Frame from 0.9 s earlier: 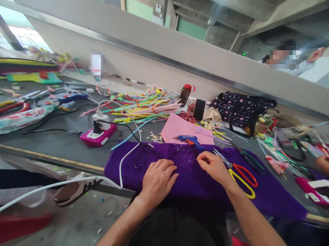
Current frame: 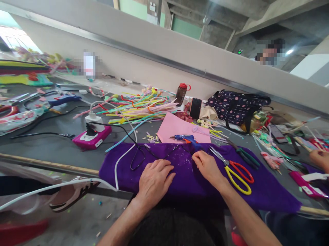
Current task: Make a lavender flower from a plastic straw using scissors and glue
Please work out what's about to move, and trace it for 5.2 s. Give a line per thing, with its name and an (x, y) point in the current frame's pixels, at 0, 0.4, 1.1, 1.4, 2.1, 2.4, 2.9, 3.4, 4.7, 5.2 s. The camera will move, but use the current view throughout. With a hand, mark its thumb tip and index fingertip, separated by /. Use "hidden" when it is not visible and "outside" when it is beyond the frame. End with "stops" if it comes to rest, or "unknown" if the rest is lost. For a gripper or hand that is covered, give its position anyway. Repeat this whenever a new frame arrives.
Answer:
right hand: (194, 157)/(193, 161) (188, 158)/(187, 161) (195, 169)/(192, 172) (218, 155)/(215, 158) (206, 148)/(206, 146) (218, 139)/(218, 137) (217, 140)/(217, 137) (216, 140)/(216, 137) (213, 143)/(212, 140) (213, 144)/(212, 141)

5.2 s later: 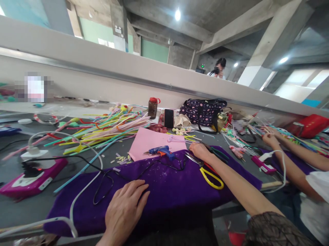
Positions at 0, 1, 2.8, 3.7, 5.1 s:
right hand: (189, 151)/(189, 148) (203, 144)/(201, 142) unknown

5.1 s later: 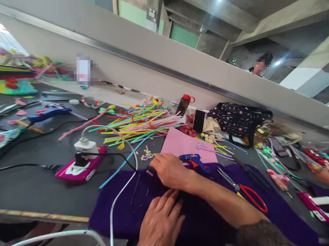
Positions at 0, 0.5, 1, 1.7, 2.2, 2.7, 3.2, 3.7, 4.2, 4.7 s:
long light blue straw: (129, 159) (129, 159) (129, 159) (129, 159) (129, 159) (129, 159) (129, 159) (129, 159) (121, 146) (120, 152)
short lavender straw offcut: (150, 173) (150, 165) (152, 164) (153, 157) hidden hidden hidden hidden hidden hidden
left hand: (182, 214)/(184, 202) (180, 214)/(182, 205) (185, 211)/(183, 200) (186, 216)/(181, 204) (194, 211)/(193, 209) (196, 183)/(201, 175) (202, 158)/(198, 157) (199, 163)/(196, 166) (198, 162)/(196, 166) (193, 156)/(195, 159)
right hand: (156, 170)/(152, 169) (157, 174)/(151, 169) (159, 169)/(153, 167) (158, 164)/(152, 163) (157, 160)/(153, 160) (161, 167)/(156, 164) unknown

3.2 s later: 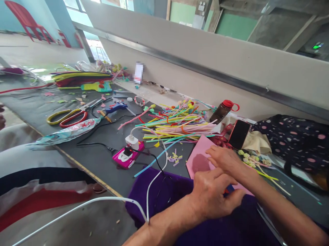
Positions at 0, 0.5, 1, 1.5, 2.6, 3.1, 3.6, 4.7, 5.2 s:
scissors with one red and one yellow handle: (272, 229) (272, 229) (272, 229) (272, 229) (272, 229) (272, 229) (272, 229) outside outside
long lavender straw: hidden hidden hidden (189, 131) (227, 197) (209, 206) (221, 213) (228, 211) (225, 213)
long light blue straw: (158, 157) (158, 157) (156, 143) (155, 151) (154, 153) stops
left hand: (242, 191)/(237, 187) (235, 192)/(230, 194) (234, 191)/(229, 193) (228, 182)/(230, 185) (214, 160)/(216, 166) (224, 169)/(222, 176) (227, 171)/(223, 177) (230, 173)/(226, 178) (228, 172)/(226, 174)

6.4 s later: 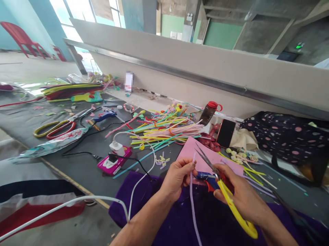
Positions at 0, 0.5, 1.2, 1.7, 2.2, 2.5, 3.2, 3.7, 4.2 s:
scissors with one red and one yellow handle: (222, 186) (216, 189) (208, 186) (197, 172) (196, 165) (198, 176) (195, 171) (196, 169) (202, 173)
long lavender straw: (192, 201) (188, 199) (184, 205) (180, 205) (181, 206) (181, 202) (179, 203) (182, 205) (179, 201)
left hand: (195, 162)/(195, 165) (195, 163)/(195, 165) (191, 166)/(189, 168) (183, 167)/(182, 174) (178, 165)/(179, 170) (177, 164)/(180, 167) (179, 164)/(181, 169) (181, 166)/(181, 172) (179, 164)/(181, 166)
right hand: (214, 191)/(213, 169) (213, 196)/(207, 177) (202, 190)/(198, 179) (189, 174)/(191, 178) (191, 170)/(195, 173) (193, 184)/(191, 177) (189, 174)/(187, 175) (189, 172)/(190, 175) (197, 181)/(194, 174)

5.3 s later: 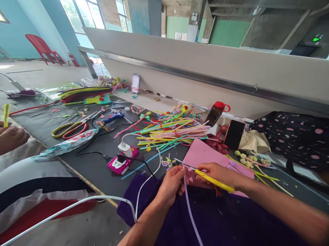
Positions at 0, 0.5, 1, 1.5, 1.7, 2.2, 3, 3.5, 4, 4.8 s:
scissors with one red and one yellow handle: (202, 175) (208, 173) (209, 174) (204, 176) (203, 175) (202, 173) (207, 172) (203, 174) (200, 172) (207, 176)
long lavender straw: (189, 207) (188, 207) (184, 203) (185, 202) (184, 203) (191, 206) (185, 201) (186, 201) (192, 204) (179, 204)
left hand: (188, 167)/(187, 174) (188, 169)/(188, 174) (183, 165)/(185, 164) (183, 165)/(185, 165) (183, 165)/(185, 165) (187, 167)/(187, 172) (184, 165)/(186, 162) (185, 166)/(186, 163) (188, 169)/(189, 170) (181, 165)/(184, 164)
right hand: (197, 178)/(194, 177) (203, 178)/(200, 176) (202, 181)/(201, 175) (197, 182)/(197, 178) (197, 179)/(196, 179) (195, 176)/(199, 180) (201, 180)/(198, 172) (195, 180)/(195, 176) (194, 177)/(195, 179) (199, 180)/(197, 172)

